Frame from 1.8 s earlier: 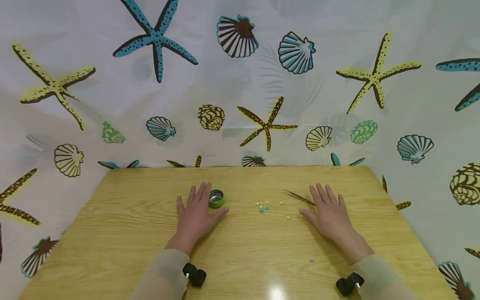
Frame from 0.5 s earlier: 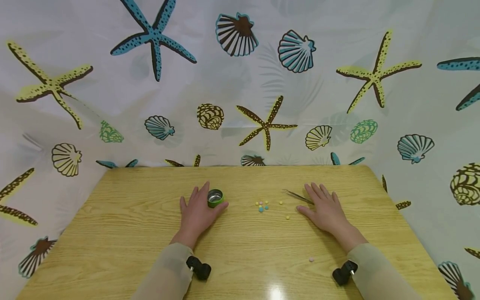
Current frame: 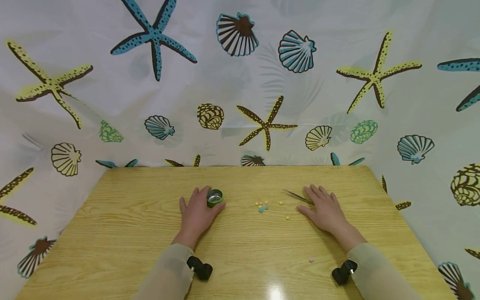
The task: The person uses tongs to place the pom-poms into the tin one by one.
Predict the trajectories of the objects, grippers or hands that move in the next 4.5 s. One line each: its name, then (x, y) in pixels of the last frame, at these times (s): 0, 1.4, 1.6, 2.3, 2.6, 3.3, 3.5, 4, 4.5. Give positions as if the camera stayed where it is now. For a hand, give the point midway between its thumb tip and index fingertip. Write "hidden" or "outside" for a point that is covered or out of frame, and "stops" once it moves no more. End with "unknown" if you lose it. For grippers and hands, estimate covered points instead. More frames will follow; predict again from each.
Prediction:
small green round tin: (215, 197) (224, 200) (227, 201) (236, 205) (238, 206) stops
metal tweezers (tongs): (300, 197) (300, 197) (300, 197) (300, 197) (300, 196) (300, 196) (301, 195) (305, 190) (308, 191)
left hand: (208, 190) (218, 194) (221, 194) (228, 198) (230, 200) unknown

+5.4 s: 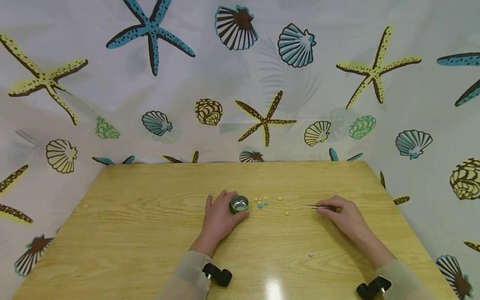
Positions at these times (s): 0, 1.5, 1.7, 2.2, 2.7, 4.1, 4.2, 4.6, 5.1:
metal tweezers (tongs): (320, 206) (325, 239) (324, 241) (324, 243) (324, 243) (315, 205) (313, 203) (300, 198) (277, 195)
pale pink pom-pom: (310, 255) (310, 255) (310, 255) (310, 255) (310, 253) (299, 206) (297, 203) (284, 197) (261, 195)
right hand: (296, 201) (301, 231) (301, 233) (302, 235) (302, 234) (294, 201) (292, 199) (281, 194) (260, 193)

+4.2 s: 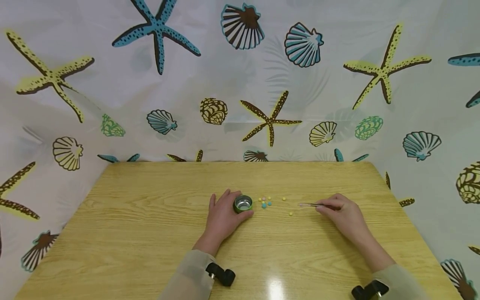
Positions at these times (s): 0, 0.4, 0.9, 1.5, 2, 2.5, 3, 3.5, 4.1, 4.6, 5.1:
metal tweezers (tongs): (317, 204) (304, 198) (281, 196) (266, 197) (264, 198) (271, 195) (287, 195) (300, 198) (308, 206) (308, 209) (308, 211)
pale pink pom-pom: (301, 204) (288, 198) (265, 196) (249, 198) (247, 201) hidden hidden hidden hidden hidden hidden
right hand: (296, 200) (285, 194) (264, 193) (250, 193) (247, 194) (253, 191) (268, 192) (280, 195) (287, 201) (289, 204) (288, 205)

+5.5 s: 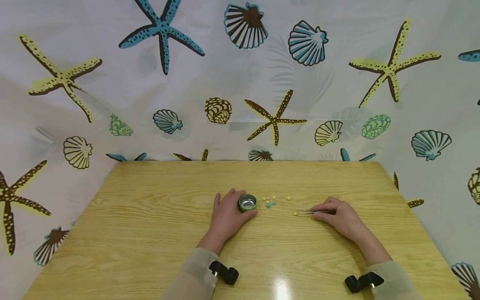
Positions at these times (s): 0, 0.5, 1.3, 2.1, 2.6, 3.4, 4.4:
metal tweezers (tongs): (313, 212) (313, 211) (309, 203) (292, 196) (278, 193) (269, 196) (274, 195)
yellow pom-pom: (295, 213) (295, 214) (291, 204) (273, 196) (260, 193) (251, 198) hidden
right hand: (292, 206) (292, 206) (288, 199) (273, 191) (261, 190) (252, 193) (257, 191)

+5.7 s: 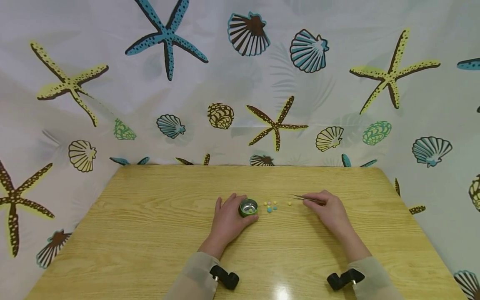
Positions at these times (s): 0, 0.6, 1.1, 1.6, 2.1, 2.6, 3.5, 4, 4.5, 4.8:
metal tweezers (tongs): (307, 197) (308, 201) (307, 203) (307, 203) (307, 204) (307, 201) (293, 198) (280, 196) (271, 198) (269, 200)
yellow pom-pom: (289, 203) (289, 203) (289, 203) (289, 203) (289, 204) (289, 201) (275, 197) (262, 196) (254, 199) (251, 201)
right hand: (285, 193) (287, 196) (287, 198) (286, 199) (286, 199) (286, 197) (273, 193) (262, 193) (255, 195) (253, 196)

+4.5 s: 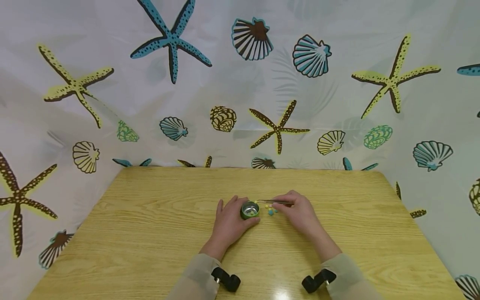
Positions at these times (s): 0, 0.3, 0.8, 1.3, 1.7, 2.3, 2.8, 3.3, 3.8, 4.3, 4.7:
metal tweezers (tongs): (273, 201) (270, 202) (270, 203) (271, 202) (278, 201) (289, 199) (292, 200) (293, 202) stops
right hand: (256, 197) (254, 198) (253, 199) (254, 198) (261, 197) (270, 195) (273, 196) (274, 198) stops

